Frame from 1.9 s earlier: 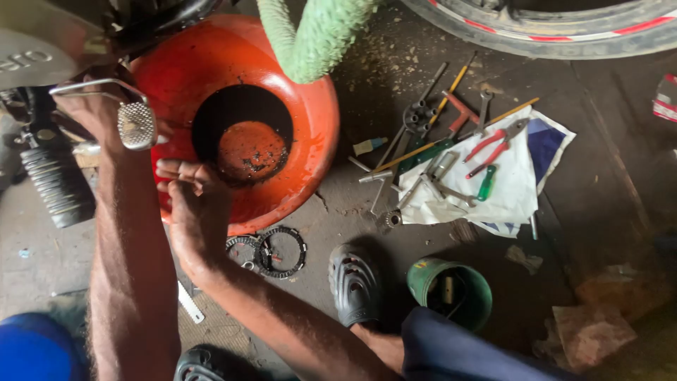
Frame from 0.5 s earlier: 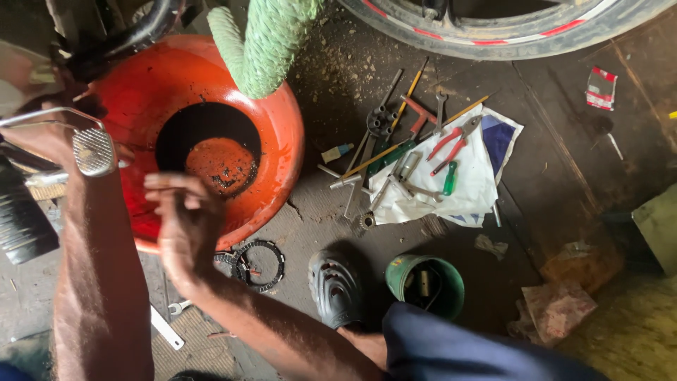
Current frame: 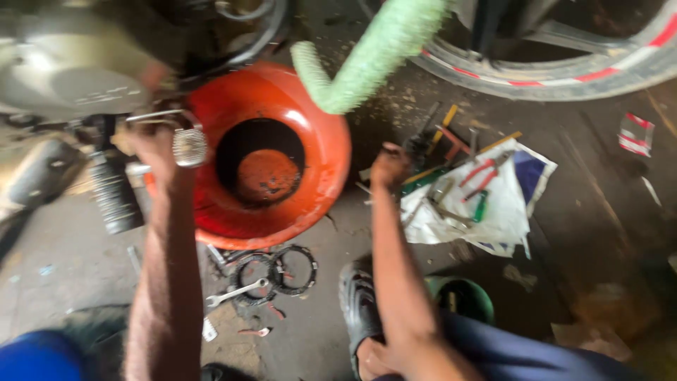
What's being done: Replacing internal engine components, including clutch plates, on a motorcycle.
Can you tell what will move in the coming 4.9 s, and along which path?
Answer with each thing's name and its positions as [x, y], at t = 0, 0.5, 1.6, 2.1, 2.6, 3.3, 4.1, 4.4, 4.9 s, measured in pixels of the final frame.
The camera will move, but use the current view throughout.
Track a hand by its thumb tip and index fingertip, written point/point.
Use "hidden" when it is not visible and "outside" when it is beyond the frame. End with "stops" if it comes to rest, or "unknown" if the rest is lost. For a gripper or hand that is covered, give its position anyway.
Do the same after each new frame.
metal T-handle socket wrench: [403, 163] [401, 159] [404, 159] [390, 172] [406, 149] [375, 143] outside outside [36, 202]
left hand: [171, 111]/[168, 95] [161, 132]/[157, 116] [157, 145]/[144, 120] [232, 137]/[234, 121] [349, 157]/[357, 130] [364, 159]/[362, 148] outside [44, 323]/[19, 288] [72, 296]/[82, 260]
right hand: [386, 151]/[389, 145] [418, 142]/[427, 137] [411, 146]/[432, 144] [405, 147]/[406, 153] [428, 137]/[424, 137] [422, 125]/[412, 124] [233, 71]/[240, 67] [55, 127]/[56, 113] [83, 105]/[79, 87]

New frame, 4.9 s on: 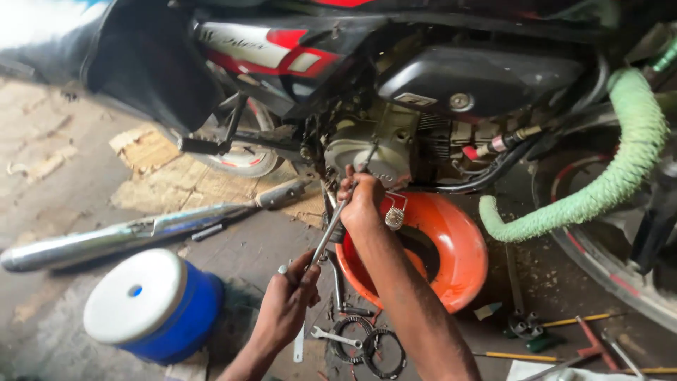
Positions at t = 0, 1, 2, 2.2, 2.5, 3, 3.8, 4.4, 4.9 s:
left hand: [315, 270]/[318, 254] [293, 288]/[261, 247] [314, 335]/[312, 298] [308, 325]/[294, 280] [310, 327]/[303, 296] [317, 331]/[308, 291] [307, 290]/[301, 266] [300, 286]/[267, 247] [321, 283]/[297, 233]
right hand: [354, 176]/[357, 167] [328, 207]/[322, 200] [333, 185]/[329, 180] [333, 187]/[329, 181] [341, 182]/[335, 180] [350, 177]/[344, 177] [354, 172]/[347, 172] stops

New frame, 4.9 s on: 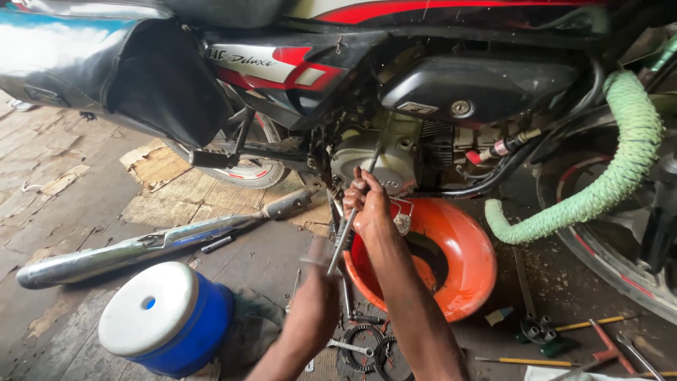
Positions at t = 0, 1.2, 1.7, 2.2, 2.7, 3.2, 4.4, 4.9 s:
metal T-handle socket wrench: [351, 216] [353, 210] [354, 199] [351, 183] [341, 195] [342, 239] [350, 240] [351, 238]
left hand: [333, 277]/[309, 230] [334, 263]/[315, 244] [341, 248]/[341, 225] [328, 254]/[323, 228] [329, 255]/[325, 236] [320, 279]/[329, 271] [342, 277]/[348, 263] [336, 282]/[333, 256]
right hand: [362, 170]/[354, 171] [349, 177]/[343, 174] [258, 242]/[268, 213] [274, 229]/[275, 204] [329, 209]/[337, 197] [357, 205]/[352, 198] [364, 195]/[372, 177] [355, 212]/[347, 211]

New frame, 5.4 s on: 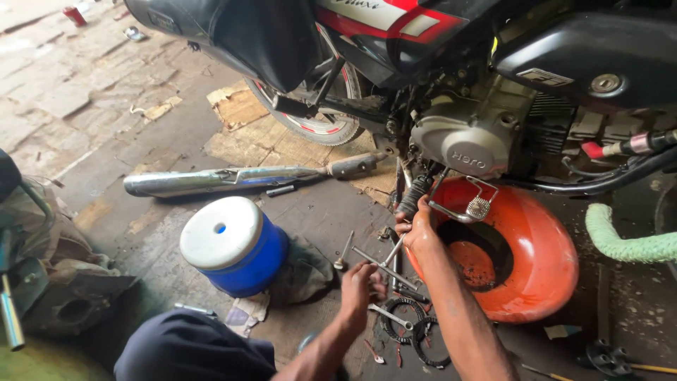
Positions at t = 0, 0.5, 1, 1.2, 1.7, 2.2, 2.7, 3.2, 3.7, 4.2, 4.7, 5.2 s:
left hand: [371, 266]/[344, 243] [388, 286]/[379, 263] [386, 295]/[378, 257] [393, 314]/[405, 277] [390, 293]/[386, 276] [396, 290]/[389, 259] [402, 281]/[386, 251] [386, 278]/[402, 260] [383, 280]/[369, 249] [399, 316]/[405, 280] [396, 282]/[382, 250] [403, 303]/[395, 280]
right hand: [427, 194]/[405, 203] [433, 189]/[406, 200] [436, 188]/[407, 198] [436, 185]/[407, 197] [442, 185]/[409, 196] [442, 180]/[408, 193] [438, 179]/[408, 189] [420, 202]/[397, 220] [403, 219]/[392, 218] [403, 218]/[395, 217] [406, 213]/[398, 213] [406, 212]/[399, 212]

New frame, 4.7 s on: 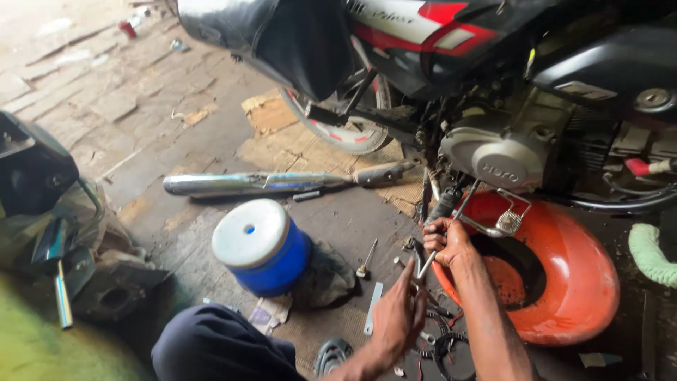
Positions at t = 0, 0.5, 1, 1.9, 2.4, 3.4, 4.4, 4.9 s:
left hand: [419, 293]/[406, 260] [426, 316]/[418, 292] [423, 303]/[403, 266] [417, 279]/[418, 245] [420, 283]/[436, 254] [409, 259]/[424, 227] [417, 281]/[412, 248] [414, 281]/[442, 254]
right hand: [432, 225]/[423, 224] [431, 224]/[424, 223] [431, 221]/[425, 221] [431, 219]/[429, 222] [431, 219]/[430, 223] [433, 219]/[430, 226] [440, 218]/[437, 219] [444, 213]/[438, 216]

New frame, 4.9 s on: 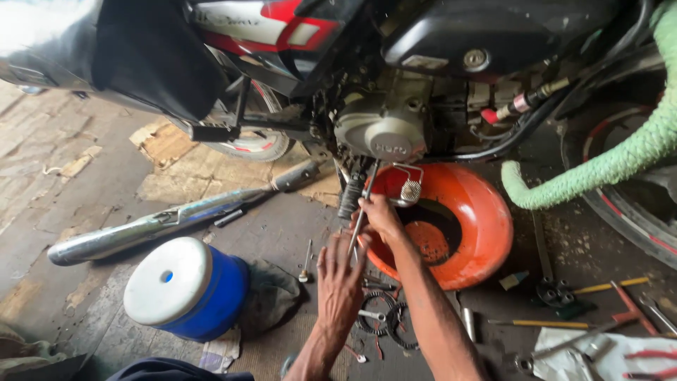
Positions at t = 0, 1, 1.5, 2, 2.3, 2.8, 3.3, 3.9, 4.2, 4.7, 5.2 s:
left hand: [347, 274]/[362, 242] [333, 270]/[363, 279] [345, 276]/[307, 251] [356, 275]/[358, 271] [341, 274]/[330, 248] [342, 273]/[305, 247] [345, 270]/[341, 265] [344, 271]/[323, 270] [355, 259]/[352, 257] [357, 250]/[370, 243] [338, 243]/[360, 239]
right hand: [360, 200]/[356, 204] [364, 196]/[357, 201] [367, 194]/[359, 199] [368, 193]/[360, 199] [368, 193]/[361, 199] [369, 193]/[362, 194] [370, 191]/[363, 193] [371, 191]/[363, 193] [370, 191]/[363, 192] [369, 192]/[363, 193] [301, 236]/[312, 222]

